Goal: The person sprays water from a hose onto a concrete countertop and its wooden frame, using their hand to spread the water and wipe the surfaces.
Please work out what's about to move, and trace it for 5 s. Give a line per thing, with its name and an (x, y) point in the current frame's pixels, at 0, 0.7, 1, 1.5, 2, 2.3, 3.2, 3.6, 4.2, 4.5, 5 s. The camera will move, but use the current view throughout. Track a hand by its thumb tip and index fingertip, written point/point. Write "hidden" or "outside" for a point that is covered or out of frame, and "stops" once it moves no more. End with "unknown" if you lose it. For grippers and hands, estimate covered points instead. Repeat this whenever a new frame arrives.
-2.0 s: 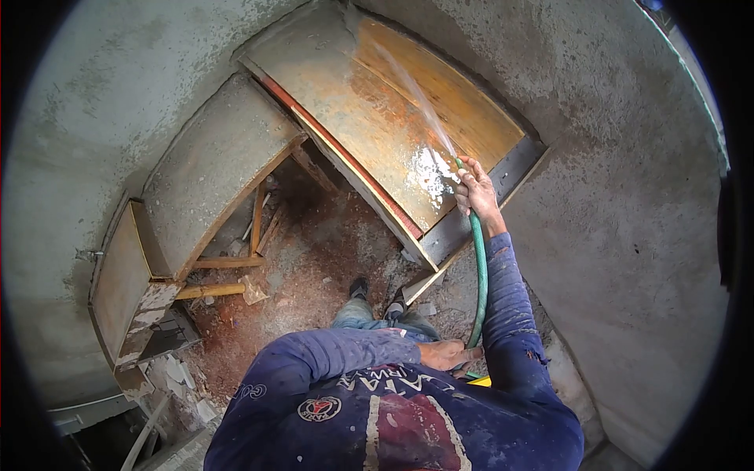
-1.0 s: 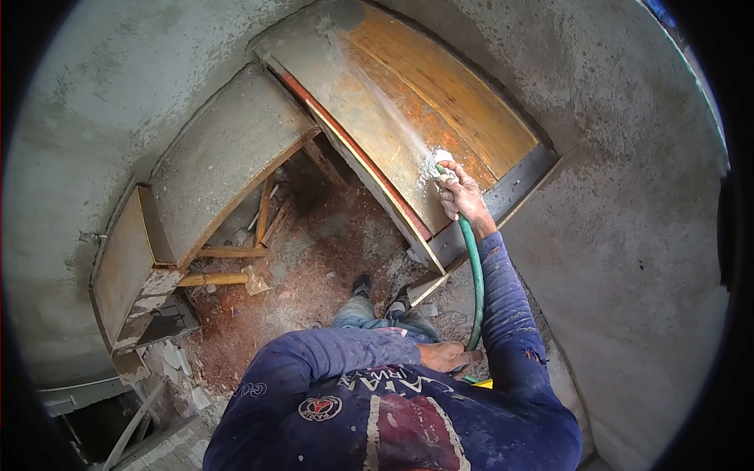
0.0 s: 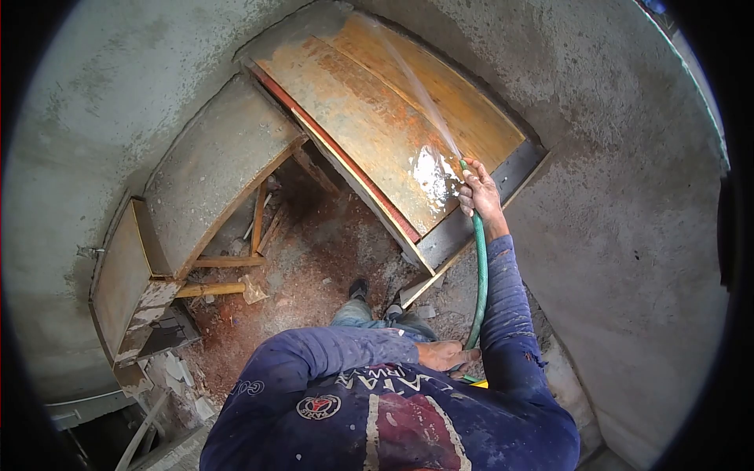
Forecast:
right hand: (466, 174)/(463, 162) (459, 173)/(456, 161) (456, 171)/(453, 161) (459, 172)/(455, 161) (437, 181)/(430, 170) (418, 188)/(409, 179) (471, 168)/(467, 158) (469, 166)/(464, 157) (464, 166)/(460, 156) (456, 167)/(451, 157) (426, 175)/(418, 164)

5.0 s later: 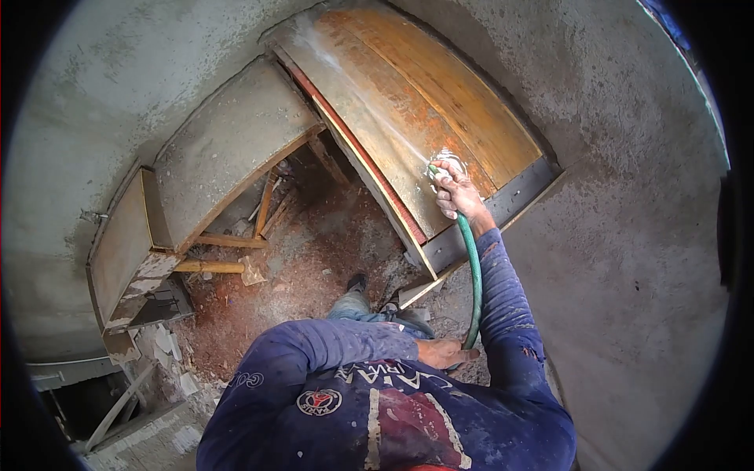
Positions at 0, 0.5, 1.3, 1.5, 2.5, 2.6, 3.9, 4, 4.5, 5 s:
green garden hose: (476, 268) (501, 269) (489, 237) (485, 238) (505, 241) (506, 241) (500, 240) (508, 241) (513, 245) (505, 243)
left hand: (479, 353)/(449, 374) (480, 353)/(446, 375) (480, 326)/(449, 352) (476, 328)/(447, 353) (496, 333)/(464, 357) stops
right hand: (440, 179)/(433, 167) (498, 177)/(495, 166) (476, 140)/(473, 131) (471, 140)/(467, 131) (483, 142)/(478, 134) (483, 143)/(478, 134) (468, 146)/(459, 137) (488, 146)/(480, 137) (496, 147)/(490, 138) (478, 147)/(472, 138)

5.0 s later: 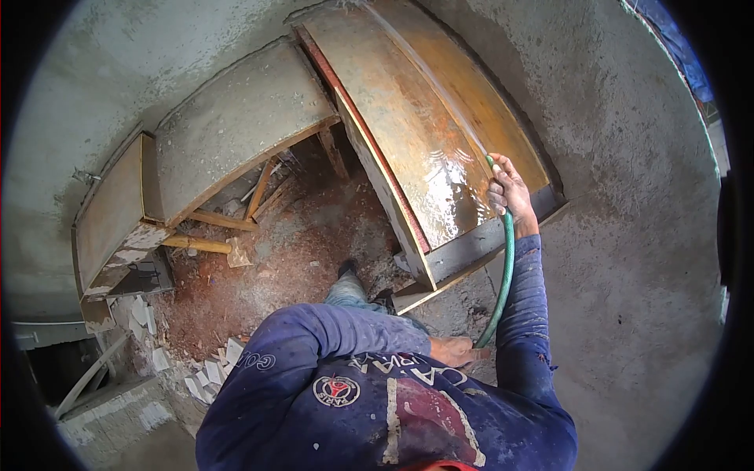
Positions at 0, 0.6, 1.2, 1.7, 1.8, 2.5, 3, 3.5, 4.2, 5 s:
green garden hose: (509, 264) (505, 266) (509, 272) (502, 267) (500, 267) (485, 263) (488, 268) (506, 269) (505, 274) (489, 271)
left hand: (490, 350)/(455, 371) (486, 354)/(454, 371) (483, 353)/(451, 371) (481, 352)/(448, 370) (482, 351)/(448, 370) (480, 351)/(450, 370) (479, 359)/(452, 372) (478, 356)/(447, 371) (476, 359)/(446, 372) (475, 362)/(445, 377)
right hand: (496, 167)/(491, 158) (497, 167)/(491, 156) (512, 181)/(509, 171) (495, 173)/(491, 164) (492, 173)/(488, 164) (455, 172)/(449, 161) (460, 182)/(453, 170) (509, 177)/(505, 166) (500, 175)/(495, 165) (467, 168)/(459, 159)

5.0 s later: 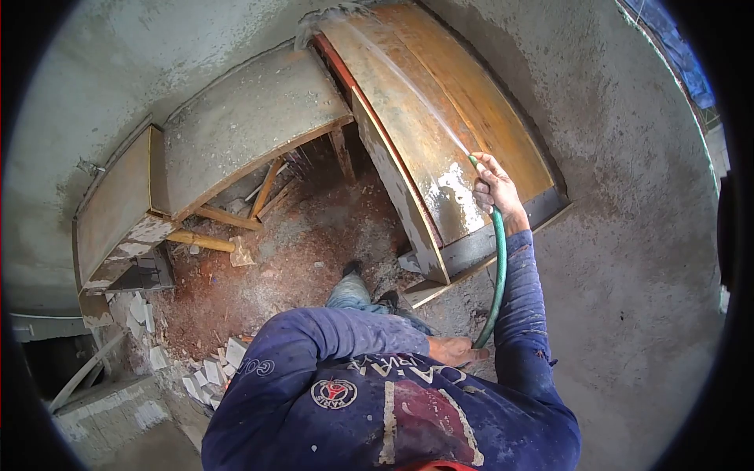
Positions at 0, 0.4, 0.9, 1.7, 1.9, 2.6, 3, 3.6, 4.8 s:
green garden hose: (502, 264) (509, 267) (523, 273) (519, 279) (517, 280) (510, 279) (507, 277) (504, 279) (515, 289)
left hand: (489, 353)/(459, 370) (490, 356)/(457, 371) (486, 364)/(454, 374) (483, 371)/(449, 380) (483, 372)/(449, 380) (481, 373)/(448, 380) (480, 372)/(449, 380) (479, 374)/(445, 380) (470, 376)/(434, 385)
right hand: (480, 166)/(473, 158) (501, 171)/(495, 160) (526, 171)/(521, 163) (519, 167)/(512, 156) (515, 166)/(508, 155) (495, 160)/(488, 151) (484, 158)/(476, 150) (486, 159)/(478, 149) (524, 175)/(521, 164)

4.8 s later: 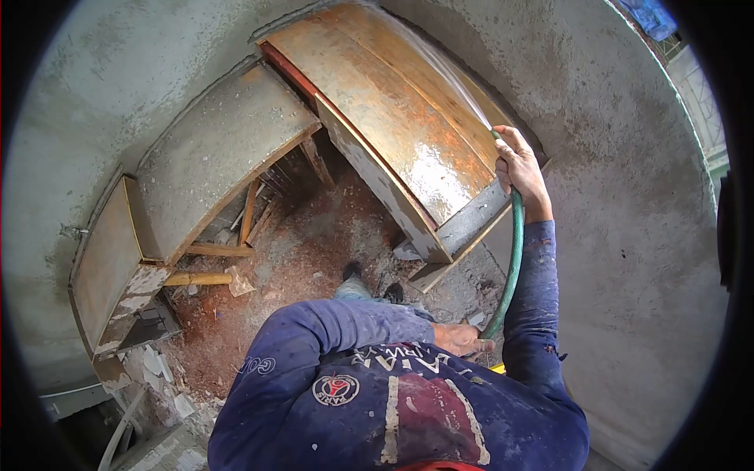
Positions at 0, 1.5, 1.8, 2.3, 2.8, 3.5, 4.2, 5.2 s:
green garden hose: (517, 252) (491, 245) (510, 245) (507, 238) (511, 238) (508, 239) (502, 239) (519, 241)
right hand: (500, 143)/(495, 133) (442, 142)/(433, 134) (497, 146)/(492, 138) (493, 141)/(486, 132) (491, 137)/(483, 127) (475, 137)/(466, 128) (456, 141)/(446, 134) (503, 140)/(496, 131)

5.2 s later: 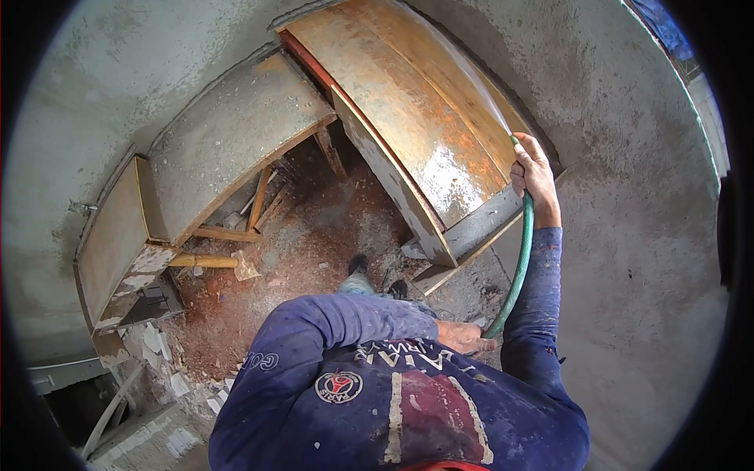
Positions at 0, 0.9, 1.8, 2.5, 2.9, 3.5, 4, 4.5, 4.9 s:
green garden hose: (525, 252) (522, 251) (512, 250) (498, 246) (498, 244) (495, 247) (436, 248) (357, 284) (325, 302)
left hand: (495, 345)/(465, 359) (494, 346)/(460, 358) (492, 345)/(457, 359) (491, 342)/(456, 357) (488, 340)/(455, 356) (482, 342)/(447, 357) (457, 339)/(441, 363) (351, 363)/(345, 377) (318, 379)/(315, 392)
right hand: (518, 147)/(512, 137) (515, 144)/(509, 132) (485, 140)/(477, 131) (462, 138)/(454, 131) (478, 138)/(472, 129) (474, 142)/(467, 132) (398, 155)/(393, 146) (352, 182)/(353, 175) (323, 199)/(324, 194)

